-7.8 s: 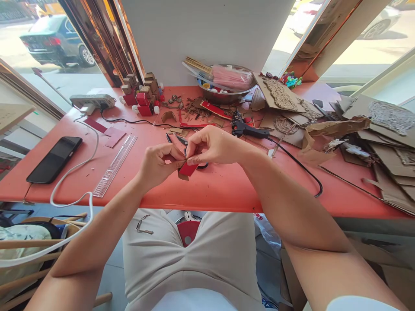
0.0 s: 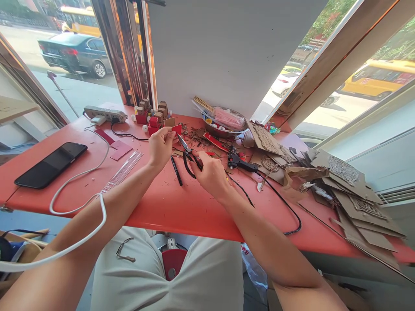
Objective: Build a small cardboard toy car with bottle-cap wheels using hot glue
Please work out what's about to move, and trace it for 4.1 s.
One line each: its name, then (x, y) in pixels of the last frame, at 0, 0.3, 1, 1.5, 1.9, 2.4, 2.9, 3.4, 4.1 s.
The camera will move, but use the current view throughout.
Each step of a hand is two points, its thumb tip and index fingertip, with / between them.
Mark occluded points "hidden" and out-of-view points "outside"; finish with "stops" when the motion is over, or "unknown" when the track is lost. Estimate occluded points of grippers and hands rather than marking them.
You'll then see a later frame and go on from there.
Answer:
red and brown folded cardboard car body: (174, 128) (172, 127) (174, 127) (174, 127) (161, 124) (194, 149) (198, 148) (174, 132) (178, 132)
black scissors: (187, 153) (189, 154) (188, 155) (193, 156) (190, 169) (223, 140) (222, 141) (193, 158) (191, 157)
left hand: (174, 132)/(177, 131) (174, 132)/(176, 132) (176, 131)/(177, 131) (176, 130)/(176, 130) (165, 123)/(164, 126) (192, 146)/(195, 141) (206, 155)/(204, 152) (175, 133)/(175, 130) (180, 135)/(181, 134)
right hand: (188, 162)/(186, 155) (181, 157)/(181, 157) (184, 160)/(186, 157) (179, 168)/(191, 162) (179, 176)/(188, 174) (194, 151)/(208, 151) (193, 144)/(209, 151) (186, 159)/(188, 167) (185, 159)/(187, 169)

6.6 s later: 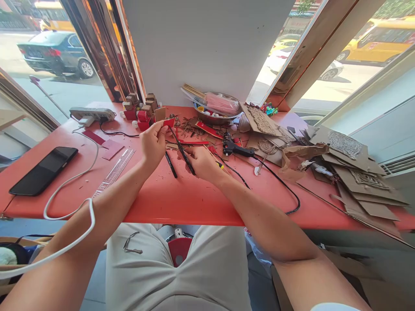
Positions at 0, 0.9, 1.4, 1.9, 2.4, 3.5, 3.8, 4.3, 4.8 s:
red and brown folded cardboard car body: (165, 119) (161, 124) (168, 125) (168, 123) (168, 123) (183, 129) (180, 125) (176, 125) (176, 120)
black scissors: (182, 150) (176, 169) stops
yellow-handled screwdriver: (219, 164) (201, 149) (189, 143) (187, 145) (187, 145) (187, 144) (187, 138) (184, 147) (185, 141)
left hand: (166, 125)/(172, 125) (162, 124)/(163, 121) (170, 123)/(169, 126) (169, 126)/(173, 128) (171, 124)/(173, 129) (186, 133)/(194, 139) (182, 128)/(189, 132) (177, 128)/(185, 135) (173, 124)/(183, 126)
right hand: (175, 150)/(177, 164) (204, 154)/(202, 154) (188, 148)/(188, 147) (186, 151)/(187, 152) (184, 149)/(185, 152) (177, 145)/(179, 156) (185, 143)/(187, 142) (173, 145)/(179, 155) (176, 145)/(180, 146)

